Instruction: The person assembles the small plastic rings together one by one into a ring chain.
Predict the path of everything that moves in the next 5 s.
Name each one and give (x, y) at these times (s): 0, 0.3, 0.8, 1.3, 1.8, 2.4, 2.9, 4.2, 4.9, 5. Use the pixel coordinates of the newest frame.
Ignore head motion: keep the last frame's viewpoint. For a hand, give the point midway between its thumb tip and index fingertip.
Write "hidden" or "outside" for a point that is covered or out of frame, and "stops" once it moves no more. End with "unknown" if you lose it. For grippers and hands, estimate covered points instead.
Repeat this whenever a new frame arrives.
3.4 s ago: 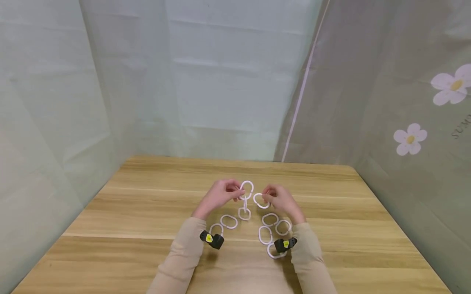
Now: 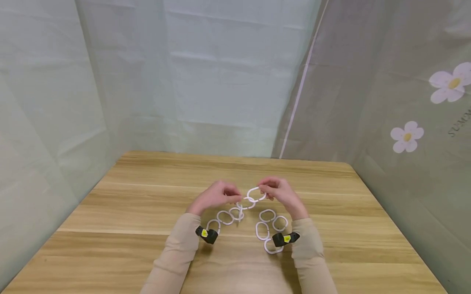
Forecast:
white plastic ring: (247, 203) (249, 213) (246, 213) (245, 212) (245, 212) (244, 214) (245, 214) (243, 203) stops
white plastic ring: (256, 194) (252, 198) (251, 202) (248, 199) (247, 200) (246, 201) (246, 203) (246, 190) stops
white plastic ring: (267, 216) (267, 216) (267, 216) (267, 216) (267, 216) (270, 219) (267, 207) (257, 190) stops
right hand: (251, 187) (246, 190) (242, 190) (249, 189) (253, 205) (261, 216) (259, 205) (252, 186) stops

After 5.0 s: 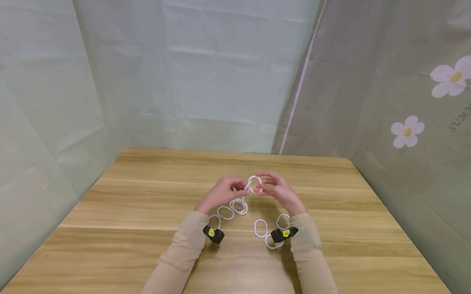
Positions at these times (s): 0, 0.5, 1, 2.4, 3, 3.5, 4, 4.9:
white plastic ring: (236, 206) (237, 206) (236, 205) (239, 215) (239, 216) (240, 213) stops
white plastic ring: (248, 188) (249, 190) (246, 189) (241, 201) (239, 201) (235, 199) stops
white plastic ring: (255, 185) (254, 186) (257, 185) (253, 193) (248, 191) (246, 187) stops
white plastic ring: (261, 228) (261, 228) (261, 228) (261, 228) (261, 228) (262, 228) (261, 215) (261, 197)
left hand: (241, 194) (241, 195) (237, 194) (241, 193) (236, 192) (233, 188) stops
right hand: (250, 181) (249, 182) (252, 183) (245, 183) (250, 191) (253, 219) (252, 209) (253, 195)

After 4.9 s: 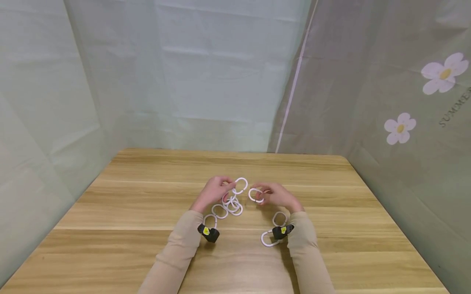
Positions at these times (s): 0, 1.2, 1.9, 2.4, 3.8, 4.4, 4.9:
white plastic ring: hidden hidden hidden hidden hidden (240, 201) (249, 208)
white plastic ring: (230, 197) (233, 194) (234, 194) (236, 194) (234, 190) (244, 196) (256, 201)
white plastic ring: (240, 185) (244, 181) (244, 180) (246, 179) (243, 176) (252, 187) (260, 195)
white plastic ring: (256, 195) (251, 182) (251, 182) (252, 180) (257, 178) (262, 175) (260, 186)
left hand: (227, 186) (234, 180) (235, 178) (235, 178) (232, 176) (239, 190) (241, 193)
right hand: (248, 194) (246, 182) (244, 181) (246, 179) (249, 177) (259, 170) (250, 177)

